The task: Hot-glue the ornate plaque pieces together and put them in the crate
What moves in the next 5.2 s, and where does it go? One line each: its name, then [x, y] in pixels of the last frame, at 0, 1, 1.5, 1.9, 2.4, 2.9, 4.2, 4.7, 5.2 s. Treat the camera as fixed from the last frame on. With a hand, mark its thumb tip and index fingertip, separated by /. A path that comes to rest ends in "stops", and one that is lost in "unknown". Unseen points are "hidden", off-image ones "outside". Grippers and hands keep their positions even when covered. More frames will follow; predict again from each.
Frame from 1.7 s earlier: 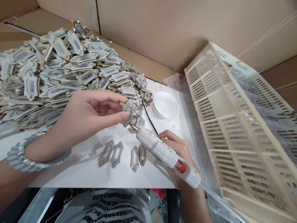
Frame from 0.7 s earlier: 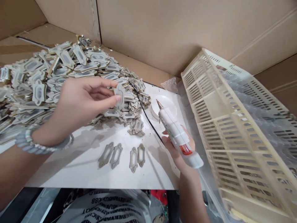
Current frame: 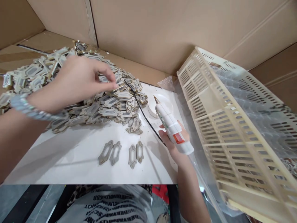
white hot glue gun: [172, 127] [171, 125] [177, 124] [177, 128] [157, 147] [156, 146] [154, 150] stops
ornate plaque piece: [106, 152] [143, 139] [148, 137] [138, 128] [126, 118] [125, 117] [122, 112] stops
left hand: [118, 88]/[112, 86] [138, 149]/[144, 133] [149, 147]/[147, 129] [141, 130]/[139, 124] [127, 115]/[125, 111] [127, 117]/[126, 113] [123, 112]/[124, 107] stops
right hand: [159, 130]/[161, 132] [151, 134]/[152, 129] [153, 134]/[155, 130] [154, 135]/[155, 135] [150, 144]/[146, 144] [148, 146]/[145, 144] [148, 147]/[145, 147] stops

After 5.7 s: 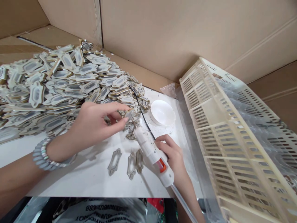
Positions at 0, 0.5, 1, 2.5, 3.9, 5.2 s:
white hot glue gun: [152, 153] [173, 138] [180, 137] [182, 143] [160, 157] [157, 160]
ornate plaque piece: [129, 117] [138, 125] [140, 128] hidden hidden hidden
ornate plaque piece: [114, 162] [114, 162] [116, 161] [142, 133] [135, 126] [132, 119]
left hand: [125, 117]/[128, 113] [137, 126]/[138, 124] [110, 169]/[120, 149] [144, 134]/[141, 127] [135, 124]/[134, 117] [130, 118]/[132, 110]
right hand: [154, 151]/[148, 151] [164, 140]/[163, 142] [167, 138]/[166, 141] [159, 143]/[157, 143] [151, 154]/[150, 160] [152, 158]/[151, 164]

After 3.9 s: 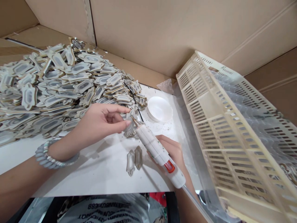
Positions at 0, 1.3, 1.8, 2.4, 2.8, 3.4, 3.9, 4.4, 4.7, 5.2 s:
white hot glue gun: [158, 152] [155, 155] [154, 155] [152, 153] [169, 139] [175, 136] [173, 135] [174, 134] [175, 130] [177, 128]
ornate plaque piece: [130, 123] [126, 116] [126, 116] [127, 115] [129, 114] [123, 126] [117, 136] stops
ornate plaque piece: [130, 163] [130, 163] [130, 163] [130, 163] [130, 163] [130, 163] [133, 163] [149, 148] [155, 150] [157, 140]
left hand: [131, 122]/[130, 115] [125, 115]/[127, 107] [125, 116]/[128, 109] [125, 115]/[127, 108] [131, 118]/[134, 107] [132, 147]/[131, 138] [129, 163]/[134, 157] [148, 155]/[150, 143] [155, 155]/[154, 148] [154, 147]/[150, 125]
right hand: [149, 151]/[148, 156] [150, 154]/[149, 160] [151, 155]/[151, 162] [151, 155]/[151, 158] [159, 142]/[160, 148] [164, 137]/[162, 144] [162, 137]/[160, 142] [157, 140]/[156, 141] [158, 141]/[162, 143] [159, 135]/[164, 140]

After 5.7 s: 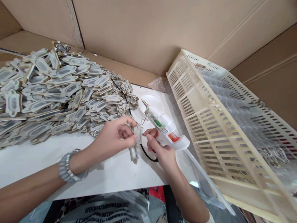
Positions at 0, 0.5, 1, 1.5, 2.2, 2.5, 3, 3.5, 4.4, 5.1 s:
white hot glue gun: [162, 128] [153, 142] [151, 143] [151, 142] [152, 142] [157, 139] [147, 146] [146, 145] [146, 141] [160, 129]
ornate plaque piece: [137, 135] [121, 118] [121, 117] [122, 117] [122, 118] [122, 118] [116, 108] [117, 109] [117, 109] [122, 113]
left hand: [137, 136]/[134, 129] [122, 118]/[116, 109] [123, 119]/[116, 111] [122, 120]/[116, 112] [123, 121]/[116, 113] [121, 119]/[116, 113] [113, 110]/[112, 100] [115, 112]/[114, 104] [115, 111]/[114, 102] [120, 114]/[123, 109]
right hand: [146, 135]/[150, 140] [141, 146]/[138, 150] [141, 148]/[141, 152] [141, 148]/[140, 150] [142, 147]/[137, 146] [143, 143]/[140, 145] [139, 149]/[140, 154] [140, 148]/[146, 155] [142, 143]/[152, 153] [150, 133]/[157, 144]

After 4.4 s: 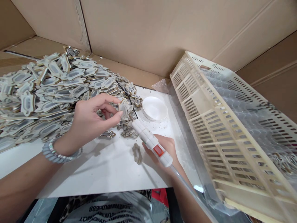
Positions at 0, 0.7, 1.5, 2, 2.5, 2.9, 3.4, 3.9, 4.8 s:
white hot glue gun: [151, 142] [165, 130] [163, 130] [164, 129] [164, 129] [166, 127] [169, 127] [163, 140] [155, 144]
ornate plaque piece: [123, 110] [127, 114] [108, 128] [108, 131] [108, 131] [108, 131] [108, 131] hidden hidden
ornate plaque piece: [137, 154] [137, 154] [137, 154] [137, 154] [138, 151] [147, 142] [148, 137] [123, 114] [127, 120]
left hand: [121, 112]/[120, 103] [125, 114]/[127, 110] [112, 126]/[110, 128] [134, 164]/[134, 147] [136, 161]/[141, 145] [144, 151]/[151, 130] [149, 141]/[145, 134] [123, 114]/[120, 106] [128, 119]/[125, 113]
right hand: [146, 143]/[156, 153] [154, 133]/[162, 145] [153, 133]/[162, 144] [154, 132]/[159, 142] [151, 133]/[154, 139] [149, 136]/[156, 140] [151, 134]/[156, 139] [146, 142]/[144, 144] [144, 148]/[141, 147]

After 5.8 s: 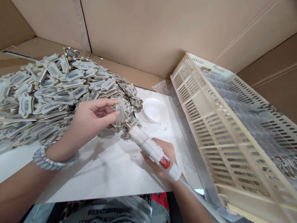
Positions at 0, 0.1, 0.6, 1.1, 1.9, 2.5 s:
white hot glue gun: [153, 151] [152, 151] [151, 150] [151, 150] [149, 146] [191, 136]
ornate plaque piece: [120, 113] [120, 113] [121, 113] [122, 114] [122, 112] [133, 118]
left hand: [121, 113]/[120, 105] [120, 113]/[120, 104] [121, 113]/[122, 105] [120, 114]/[122, 107] [119, 113]/[121, 105] [128, 118]/[131, 113]
right hand: [143, 153]/[142, 154] [143, 153]/[142, 156] [143, 152]/[145, 157] [143, 149]/[151, 157] [147, 145]/[152, 155] [175, 133]/[173, 135]

